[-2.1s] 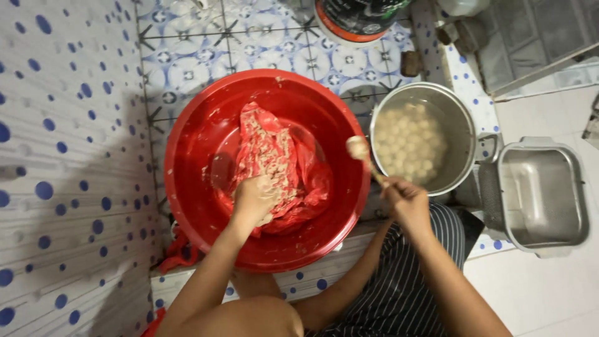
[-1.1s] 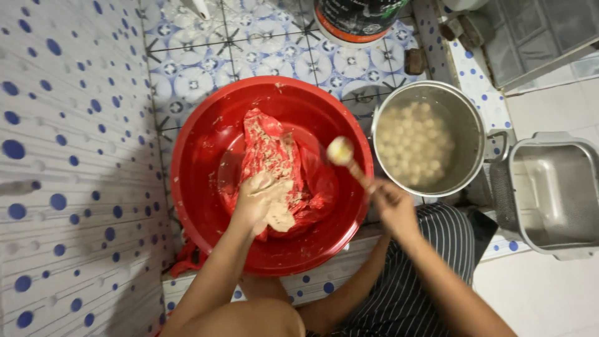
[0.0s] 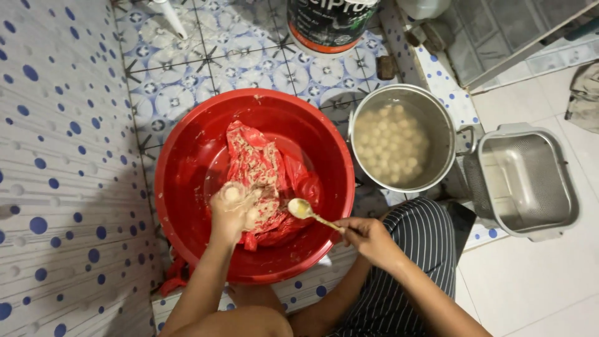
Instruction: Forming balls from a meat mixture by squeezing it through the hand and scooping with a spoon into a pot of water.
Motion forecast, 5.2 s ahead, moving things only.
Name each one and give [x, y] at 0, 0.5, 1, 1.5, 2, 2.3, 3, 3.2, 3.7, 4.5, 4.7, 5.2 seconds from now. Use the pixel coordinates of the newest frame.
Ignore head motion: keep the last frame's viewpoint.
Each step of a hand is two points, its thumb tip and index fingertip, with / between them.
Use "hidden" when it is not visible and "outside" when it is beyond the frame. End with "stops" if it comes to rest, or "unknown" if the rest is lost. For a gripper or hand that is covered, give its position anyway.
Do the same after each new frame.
gold spoon: [316, 217] [339, 194] [335, 193] [332, 193] [332, 192] [331, 191] [330, 193] [331, 192] [317, 186] [263, 205] [264, 214] [336, 185]
handful of meat mixture: [243, 204] [252, 205] [257, 208] [256, 210] [252, 210] [251, 213] [251, 212] [252, 215] [249, 210] [254, 220] [254, 222] [255, 216]
pale meatball: hidden hidden hidden hidden hidden hidden hidden hidden hidden [246, 205] [253, 205] [319, 169]
left hand: [257, 192]/[245, 188] [257, 188]/[258, 184] [270, 198]/[259, 198] [276, 202]/[269, 191] [256, 203]/[253, 189] [267, 204]/[261, 192] [267, 204]/[260, 189] [268, 207]/[257, 201] [264, 200]/[258, 187] [267, 209]/[264, 203] [262, 214]/[261, 208] [266, 210]/[262, 204]
right hand: [343, 232]/[333, 227] [355, 211]/[350, 205] [351, 209]/[347, 203] [349, 210]/[345, 203] [349, 209]/[344, 202] [349, 208]/[344, 201] [348, 208]/[343, 201] [348, 209]/[344, 202] [338, 209]/[331, 199] [304, 231]/[287, 214] [299, 239]/[282, 223] [357, 205]/[352, 205]

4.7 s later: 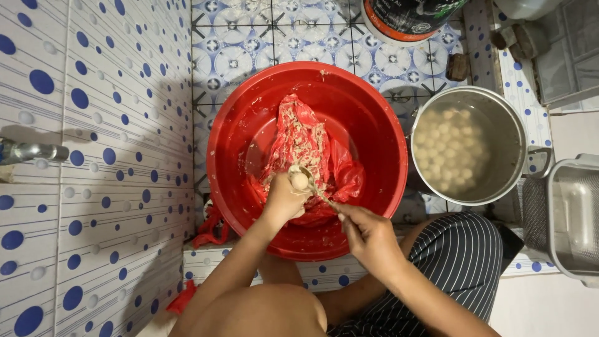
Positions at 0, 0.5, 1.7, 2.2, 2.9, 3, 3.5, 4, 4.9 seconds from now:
gold spoon: [316, 191] [391, 179] [328, 214] [343, 210] [402, 169] [400, 171] [399, 173] [398, 172] [393, 169]
handful of meat mixture: [296, 198] [295, 192] [303, 184] [299, 178] [292, 178] [296, 179] [295, 178] [301, 190] [295, 183]
pale meatball: [299, 181] [377, 158] hidden hidden hidden hidden hidden hidden hidden
left hand: [306, 191]/[306, 185] [307, 188]/[303, 182] [312, 168]/[309, 163] [313, 172]/[308, 169] [304, 166]/[300, 166] [310, 171]/[304, 165] [307, 166]/[302, 172] [317, 181]/[311, 176] [314, 177]/[307, 176]
right hand: [347, 223]/[334, 204] [410, 204]/[403, 202] [355, 229]/[345, 224] [373, 225]/[362, 220] [414, 193]/[410, 185] [414, 193]/[410, 185] [413, 194]/[409, 185] [411, 194]/[407, 186] [407, 190]/[404, 182]

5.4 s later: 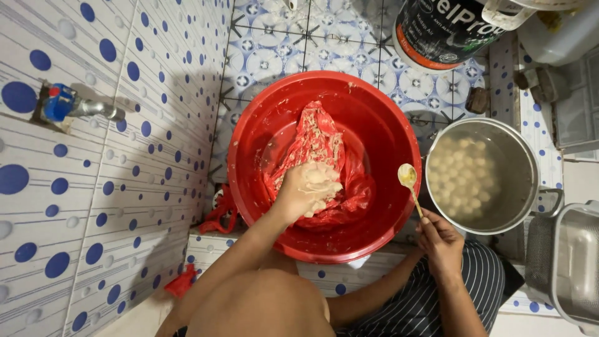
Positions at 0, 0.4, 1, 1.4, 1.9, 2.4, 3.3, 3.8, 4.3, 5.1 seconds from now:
gold spoon: [414, 195] [404, 186] [350, 182] [336, 182] [347, 208] [499, 204] [346, 224] [345, 218] [439, 194] [464, 196]
handful of meat mixture: [316, 185] [316, 185] [318, 193] [316, 194] [309, 194] [298, 203] [316, 196] [323, 190] [293, 186] [301, 92]
pale meatball: hidden hidden [315, 180] [310, 178] [333, 189] [494, 185] hidden hidden hidden hidden
left hand: [333, 191]/[330, 174] [321, 182]/[314, 173] [337, 194]/[331, 182] [327, 192]/[328, 186] [324, 197]/[329, 185] [309, 202]/[305, 202] [323, 175]/[320, 169] [339, 190]/[336, 186] [314, 188]/[302, 180] [328, 115]/[314, 120]
right hand: [426, 221]/[422, 212] [419, 217]/[416, 203] [382, 219]/[373, 198] [370, 224]/[360, 200] [373, 230]/[362, 223] [500, 224]/[498, 217] [370, 244]/[362, 237] [370, 233]/[359, 227] [456, 218]/[453, 210] [466, 221]/[463, 212]

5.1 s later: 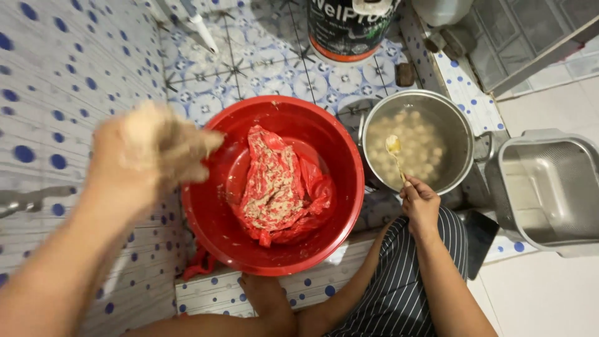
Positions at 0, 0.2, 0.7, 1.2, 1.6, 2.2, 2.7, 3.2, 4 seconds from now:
gold spoon: [399, 162] [397, 161] [396, 159] [392, 161] [387, 161] [384, 160] [386, 162] [387, 163] [312, 201]
handful of meat mixture: [154, 136] [172, 77] [258, 179] [285, 198] [286, 199] [284, 202] [280, 198] [284, 204] [294, 210]
left hand: [196, 145]/[174, 155] [130, 15]/[201, 64] [283, 168]/[271, 173] [301, 189]/[295, 187] [302, 193]/[296, 193] [304, 196]/[295, 196] [303, 194]/[296, 188] [304, 197]/[295, 197] [314, 199]/[305, 204]
right hand: [408, 184]/[404, 176] [407, 182]/[402, 175] [407, 182]/[404, 174] [404, 183]/[401, 175] [399, 183]/[397, 175] [396, 182]/[393, 174] [399, 182]/[396, 174] [400, 186]/[397, 177] [349, 227]/[333, 215]

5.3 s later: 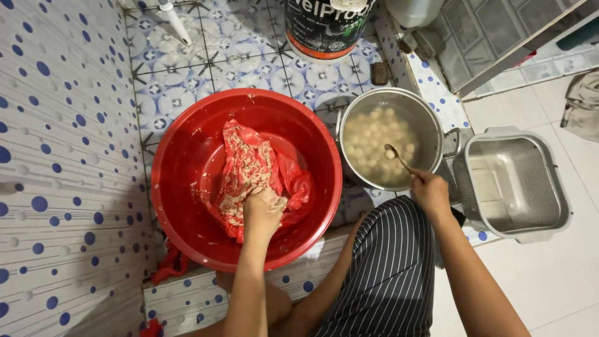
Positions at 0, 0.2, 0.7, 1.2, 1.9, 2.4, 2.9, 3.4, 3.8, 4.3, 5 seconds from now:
gold spoon: [401, 160] [403, 157] [328, 206] [311, 219] [293, 216] [284, 225] [291, 204] [279, 221] [310, 192] [344, 167] [340, 170]
handful of meat mixture: [270, 203] [268, 202] [279, 198] [279, 192] [259, 200] [250, 203] [253, 199] [261, 200] [225, 208] [249, 195] [250, 196]
left hand: [284, 202]/[279, 206] [284, 199]/[277, 205] [297, 195]/[283, 192] [300, 192]/[300, 195] [240, 183]/[246, 186] [246, 188]/[254, 189] [244, 188]/[244, 177] [247, 187]/[257, 183] [219, 188]/[220, 191] [267, 188]/[256, 186] [279, 192]/[262, 192]
right hand: [414, 178]/[411, 172] [415, 175]/[410, 169] [356, 217]/[349, 218] [332, 223]/[322, 220] [318, 237]/[306, 227] [306, 251]/[297, 234] [324, 241]/[308, 219] [318, 239]/[298, 219] [341, 221]/[332, 216] [360, 188]/[358, 180] [357, 188]/[353, 182]

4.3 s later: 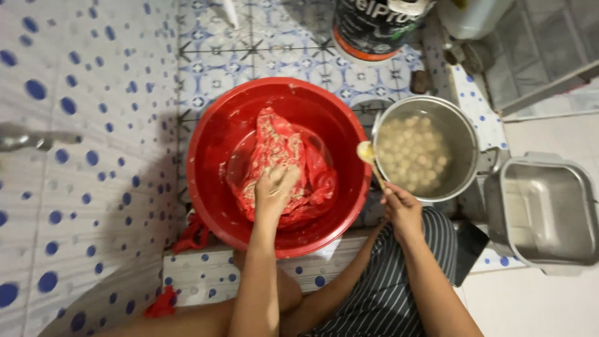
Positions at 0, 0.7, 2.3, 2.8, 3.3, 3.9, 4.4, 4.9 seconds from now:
gold spoon: [374, 168] [371, 171] [522, 306] [380, 197] [347, 173] [335, 177] [325, 181] [308, 188]
handful of meat mixture: [279, 181] [282, 181] [291, 177] [289, 185] [287, 183] [286, 185] [290, 184] [287, 192]
left hand: [298, 176]/[287, 173] [310, 181]/[293, 179] [302, 169]/[304, 178] [312, 184]/[305, 185] [309, 177]/[305, 174] [316, 186]/[303, 186] [316, 191]/[304, 178] [314, 188]/[305, 184]
right hand: [388, 192]/[386, 183] [385, 191]/[382, 184] [501, 322]/[486, 320] [390, 232]/[373, 236] [367, 202]/[358, 193] [363, 203]/[354, 194] [356, 206]/[346, 194] [342, 213]/[329, 204]

